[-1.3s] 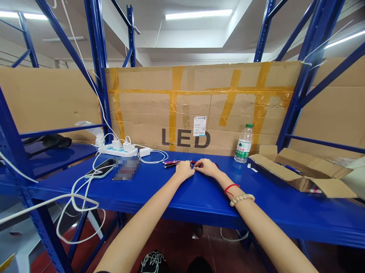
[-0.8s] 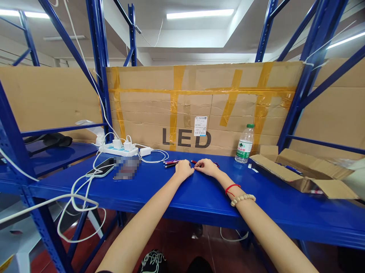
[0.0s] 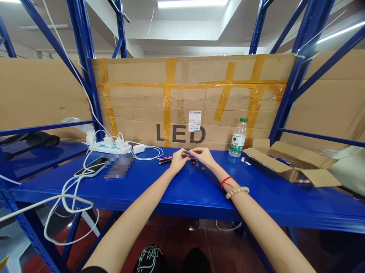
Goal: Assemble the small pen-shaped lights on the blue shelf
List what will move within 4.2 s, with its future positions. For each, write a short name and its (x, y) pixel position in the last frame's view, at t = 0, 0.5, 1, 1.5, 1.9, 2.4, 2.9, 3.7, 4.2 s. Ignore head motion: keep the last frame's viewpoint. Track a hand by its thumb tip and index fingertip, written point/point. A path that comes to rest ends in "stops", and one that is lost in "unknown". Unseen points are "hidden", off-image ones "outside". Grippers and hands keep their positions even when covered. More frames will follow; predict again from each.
dark blue pen light barrel: (185, 153) (186, 155) (175, 147) (180, 150) (182, 152) (186, 153) stops
left hand: (191, 158)/(189, 155) (190, 159)/(191, 154) (178, 147)/(179, 144) (182, 151)/(183, 149) (184, 153)/(186, 150) (188, 156)/(190, 149) (187, 153)/(187, 151) (188, 156)/(189, 154) (188, 154)/(190, 151)
right hand: (189, 152)/(188, 152) (188, 155)/(188, 156) (187, 161)/(184, 158) (183, 164)/(183, 164) (185, 162)/(186, 162) (187, 152)/(188, 153) (194, 164)/(200, 166) (198, 165)/(196, 162) (191, 162)/(191, 159)

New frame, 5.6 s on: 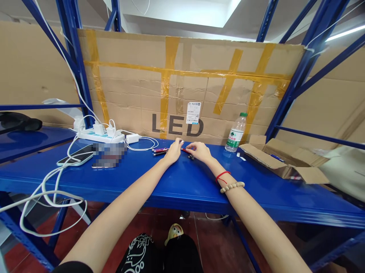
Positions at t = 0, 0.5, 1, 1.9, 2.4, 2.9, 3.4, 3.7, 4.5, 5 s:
left hand: (183, 143)/(184, 143) (185, 144)/(186, 145) (186, 145)/(187, 146) (185, 151)/(186, 147) (186, 150)/(186, 147) (185, 150)/(185, 147) (185, 150)/(185, 147) (185, 151)/(186, 147) (188, 151)/(188, 147) (187, 147)/(187, 145)
right hand: (186, 151)/(185, 151) (187, 143)/(187, 143) (187, 144)/(187, 144) (188, 157)/(188, 155) (186, 146)/(186, 146) (188, 146)/(189, 148) (190, 154)/(191, 154) (188, 144)/(189, 144) (187, 146)/(189, 147) (191, 154)/(194, 154)

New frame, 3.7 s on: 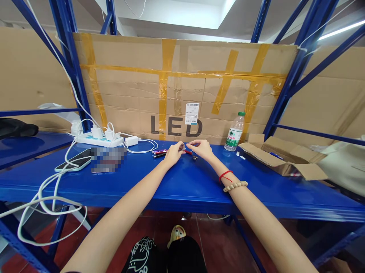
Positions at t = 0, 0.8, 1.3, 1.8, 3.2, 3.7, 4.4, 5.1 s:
right hand: (187, 145)/(189, 146) (186, 148)/(188, 149) (191, 155)/(194, 155) (191, 157)/(191, 155) (189, 145)/(188, 145) (188, 146)/(187, 145) (190, 153)/(192, 154) (188, 147)/(191, 153)

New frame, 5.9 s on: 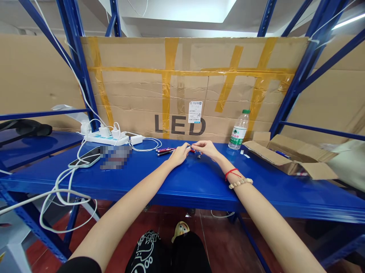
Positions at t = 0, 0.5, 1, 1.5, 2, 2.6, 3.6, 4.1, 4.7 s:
right hand: (191, 147)/(191, 146) (192, 147)/(191, 146) (193, 148)/(192, 147) (192, 151)/(194, 151) (190, 151)/(194, 152) (191, 149)/(194, 152) (200, 148)/(201, 149) (199, 152)/(199, 152) (192, 148)/(192, 148)

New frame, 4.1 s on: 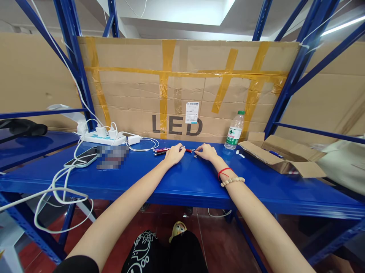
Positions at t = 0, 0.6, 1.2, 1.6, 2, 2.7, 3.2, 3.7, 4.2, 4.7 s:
dark blue pen light barrel: (181, 148) (180, 144) (182, 146) (181, 146) (182, 146) (183, 145) (186, 142) (186, 142) (184, 143) (180, 152)
pen light end piece with silver tip: (194, 151) (188, 147) (188, 149) (187, 149) (187, 150) (188, 147) (192, 142) (191, 143) (189, 145) hidden
left hand: (184, 148)/(184, 151) (184, 145)/(182, 148) (183, 146)/(184, 147) (181, 144)/(183, 144) (182, 146)/(183, 146) (183, 143)/(182, 145) (186, 145)/(187, 146) (185, 145)/(187, 147) (182, 147)/(184, 145) (177, 152)/(178, 152)
right hand: (196, 152)/(195, 152) (189, 148)/(189, 148) (186, 152)/(184, 153) (185, 151)/(186, 154) (185, 152)/(186, 155) (185, 147)/(187, 152) (188, 140)/(185, 143) (187, 142)/(184, 144) (188, 145)/(184, 142) (184, 153)/(181, 153)

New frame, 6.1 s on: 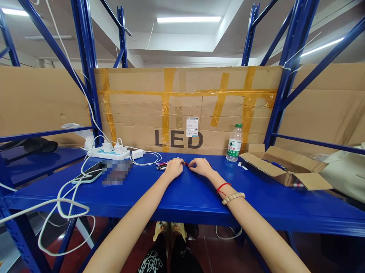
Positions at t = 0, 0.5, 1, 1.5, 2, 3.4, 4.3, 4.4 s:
red pen light barrel: (186, 164) (184, 161) (183, 160) (184, 163) (184, 164) (185, 159) (171, 150) (176, 153)
left hand: (181, 163)/(184, 165) (186, 164)/(185, 163) (186, 160)/(183, 164) (187, 163)/(183, 168) (187, 164)/(185, 168) (186, 160)/(188, 160) (174, 149)/(175, 147) (180, 152)/(181, 152)
right hand: (192, 167)/(188, 167) (185, 162)/(184, 160) (193, 163)/(190, 159) (193, 167)/(190, 167) (190, 168)/(189, 169) (189, 155)/(190, 158) (203, 167)/(201, 165) (202, 169)/(200, 167)

